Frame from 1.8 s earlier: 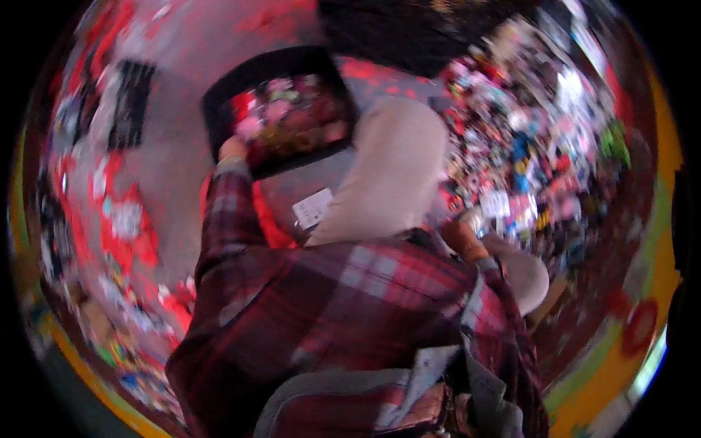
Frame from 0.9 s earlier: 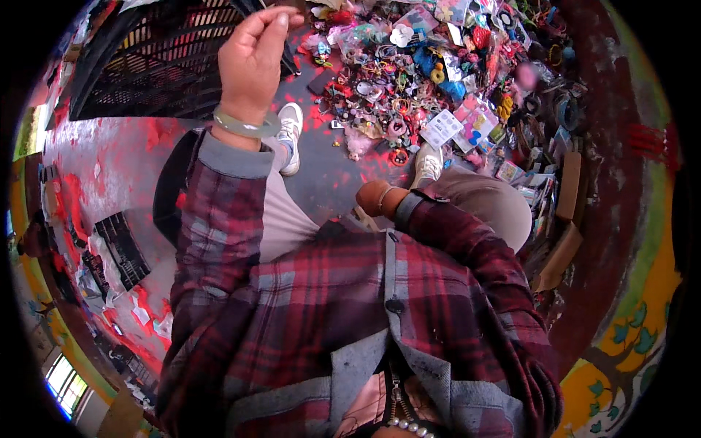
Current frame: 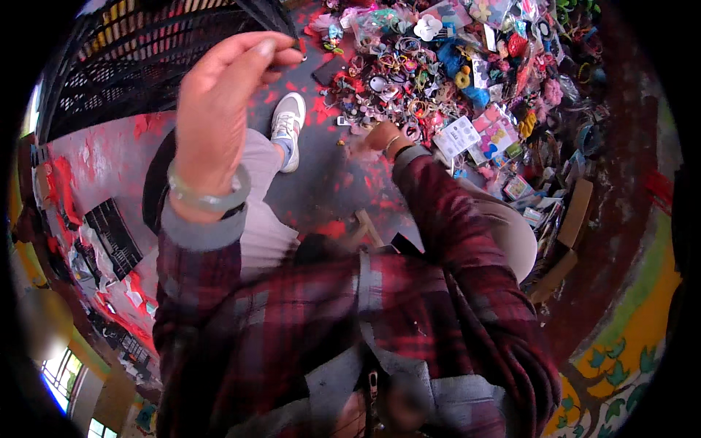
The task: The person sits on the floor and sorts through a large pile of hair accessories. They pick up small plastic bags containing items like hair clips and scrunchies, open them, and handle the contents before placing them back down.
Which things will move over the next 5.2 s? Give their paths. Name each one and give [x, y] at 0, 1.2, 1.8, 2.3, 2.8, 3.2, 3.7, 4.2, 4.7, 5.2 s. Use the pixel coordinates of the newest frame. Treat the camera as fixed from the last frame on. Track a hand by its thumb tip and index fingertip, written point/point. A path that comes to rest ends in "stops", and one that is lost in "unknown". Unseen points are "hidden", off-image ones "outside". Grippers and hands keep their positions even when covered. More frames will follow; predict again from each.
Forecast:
pink tulle doll hair clip: [363, 148] [486, 66] [464, 94] [469, 112] [450, 116] [448, 122] [438, 121] [426, 136] outside outside
left hand: [263, 43]/[286, 39] [450, 69]/[455, 7] [444, 125]/[447, 45] unknown
right hand: [363, 142]/[370, 139] [481, 97]/[515, 59] [499, 89]/[504, 88] [487, 86]/[490, 74] [468, 84]/[468, 71] [463, 89]/[464, 77] [453, 89]/[450, 76] [438, 87]/[437, 81] unknown

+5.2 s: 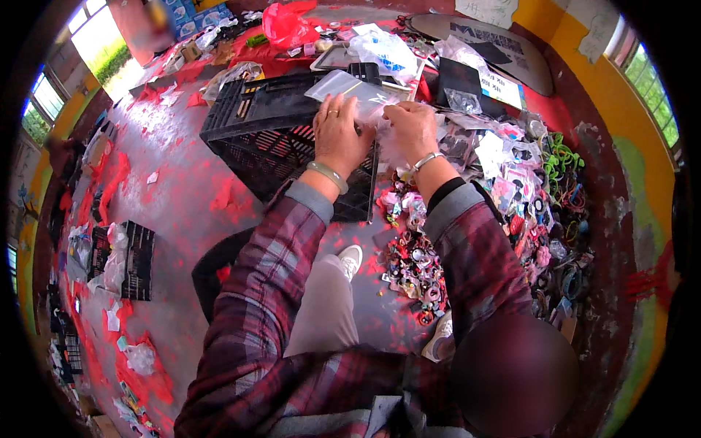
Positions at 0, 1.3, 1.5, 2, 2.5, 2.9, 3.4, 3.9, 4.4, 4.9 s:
pink tulle doll hair clip: [390, 148] [491, 269] [497, 282] [494, 273] [495, 275] [497, 270] [496, 264] hidden hidden hidden
small clear plastic bag: [372, 106] [480, 222] [487, 230] [478, 240] [475, 223] [475, 230] [463, 227] [461, 233] [459, 236] [458, 240]
left hand: [370, 125]/[350, 97] [379, 153]/[367, 116] [430, 213]/[438, 187] [468, 234]/[476, 222] [456, 220]/[467, 216] [460, 225]/[467, 230] [455, 218]/[462, 223] [460, 224]/[470, 226] [454, 221]/[466, 222] [459, 223]/[470, 226]
right hand: [385, 115]/[387, 119] [495, 229]/[481, 231] [504, 242]/[489, 244] [505, 230]/[491, 240] [497, 234]/[486, 232] [503, 230]/[492, 233] [496, 234]/[496, 229] [463, 248]/[467, 234] [468, 245]/[473, 229] [466, 247]/[468, 239]

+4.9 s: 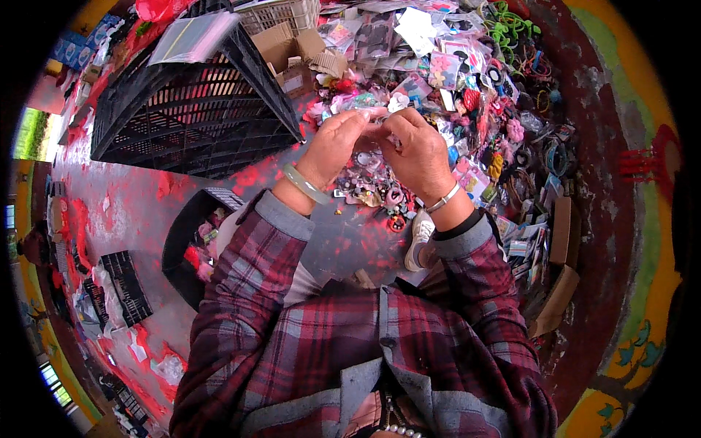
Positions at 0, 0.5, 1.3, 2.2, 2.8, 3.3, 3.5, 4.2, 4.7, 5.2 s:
small clear plastic bag: [371, 134] [384, 142] [376, 162] [380, 166] [373, 172] [371, 171] [370, 165] [382, 158] [376, 163] [377, 156]
left hand: [362, 113]/[385, 112] [384, 131]/[396, 116] [379, 185]/[391, 132] [379, 181]/[395, 147] [372, 199]/[398, 158] [366, 196]/[393, 155] [369, 193]/[395, 147] [364, 168]/[381, 146] [368, 144]/[384, 148] [368, 143]/[384, 138]
right hand: [387, 140]/[384, 129] [379, 151]/[378, 140] [398, 172]/[389, 166] [398, 175]/[386, 170] [396, 172]/[386, 171] [398, 177]/[379, 170] [396, 177]/[379, 168] [399, 158]/[386, 156] [400, 165]/[377, 149] [392, 165]/[378, 144]

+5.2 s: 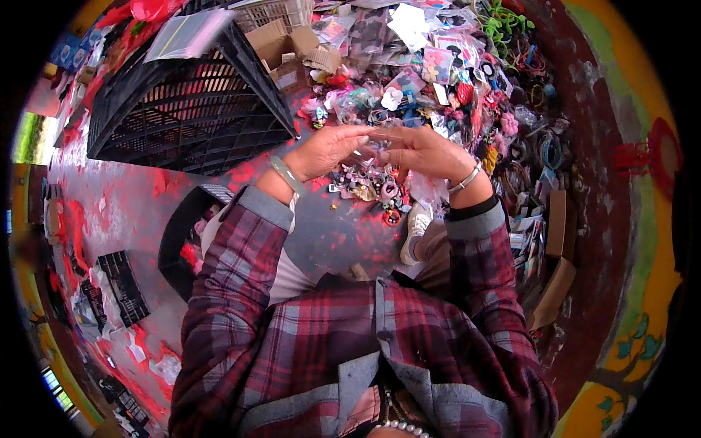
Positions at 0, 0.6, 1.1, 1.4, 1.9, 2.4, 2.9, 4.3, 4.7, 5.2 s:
pink tulle doll hair clip: [428, 188] [464, 109] [430, 88] [465, 86] [431, 110] [413, 116] [422, 127] [443, 103] [423, 97] [421, 88]
small clear plastic bag: [370, 148] [355, 117] [357, 118] [356, 121] [355, 127] [359, 148] [362, 146] [356, 111] [348, 96] [348, 95]
left hand: [361, 135]/[377, 130] [336, 107]/[355, 107] [341, 111]/[358, 111] unknown
right hand: [385, 155]/[371, 136] [487, 97]/[470, 90] [463, 94]/[460, 76] [493, 89]/[492, 68] [466, 91]/[464, 77] [445, 101]/[441, 90] [438, 104]/[434, 97] [464, 95]/[453, 76] [457, 96]/[442, 80] [455, 98]/[448, 85]

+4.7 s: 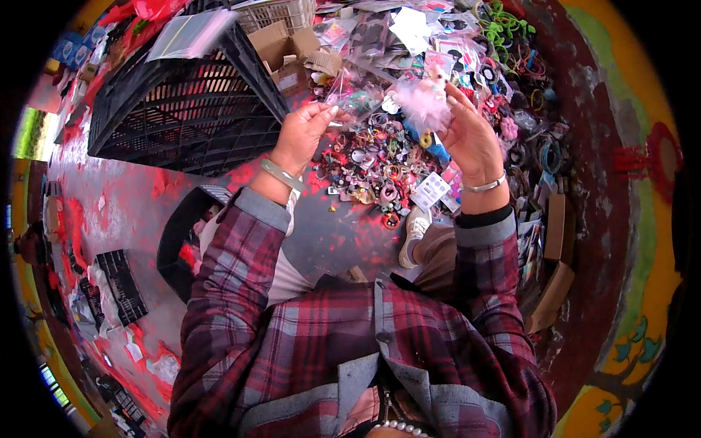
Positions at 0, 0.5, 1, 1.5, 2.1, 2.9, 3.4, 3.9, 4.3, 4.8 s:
pink tulle doll hair clip: [424, 101] [422, 92] [446, 112] [424, 129] [410, 133] [400, 133] [399, 136] [387, 147] [386, 156] [390, 153]
small clear plastic bag: [349, 99] [350, 97] [356, 112] [369, 136] [377, 146] [381, 150] [385, 152] [384, 158] [384, 161] [388, 156]
left hand: [332, 109]/[341, 111] [334, 110]/[342, 110] [347, 125]/[352, 125] [360, 139]/[363, 138] [367, 146]/[382, 142] [371, 155]/[383, 150] [372, 151]/[386, 147] [378, 165]/[388, 157] [377, 164]/[388, 158] [372, 149]/[384, 144]
right hand: [458, 100]/[443, 84] [456, 103]/[449, 89] [460, 111]/[454, 94] [439, 129]/[430, 114] [417, 129]/[411, 105] [407, 132]/[401, 119] [412, 144]/[401, 128] [398, 159]/[395, 144] [396, 162]/[389, 145] [402, 157]/[395, 146]

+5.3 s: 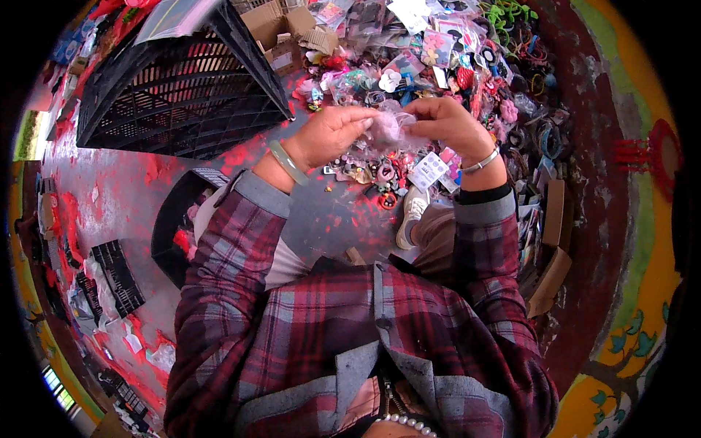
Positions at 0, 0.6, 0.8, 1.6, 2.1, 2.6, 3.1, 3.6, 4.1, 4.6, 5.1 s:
pink tulle doll hair clip: [388, 128] [381, 140] [381, 138] [381, 139] [396, 92] [393, 91] [377, 91] [378, 96] [378, 96] [373, 92] [363, 62]
small clear plastic bag: [386, 132] [381, 141] [381, 138] [379, 139] [386, 91] [383, 87] [370, 85] [369, 88] [369, 88] [368, 88] [364, 63]
left hand: [368, 124]/[381, 118] [370, 126]/[382, 123] [369, 128]/[382, 127] [369, 118]/[369, 97] [351, 98]/[360, 94] [352, 96]/[362, 95] [344, 88]/[353, 85] [344, 89]/[353, 85] [346, 86]/[358, 86] [332, 77]/[345, 72] [332, 79]/[333, 69]
right hand: [406, 130]/[402, 124] [398, 136]/[397, 129] [404, 146]/[395, 134] [398, 144]/[393, 138] [410, 102]/[402, 97] [401, 101]/[392, 90] [407, 93]/[399, 84] [392, 107]/[386, 98] [391, 106]/[383, 98] [395, 98]/[387, 88] [403, 83]/[390, 84]

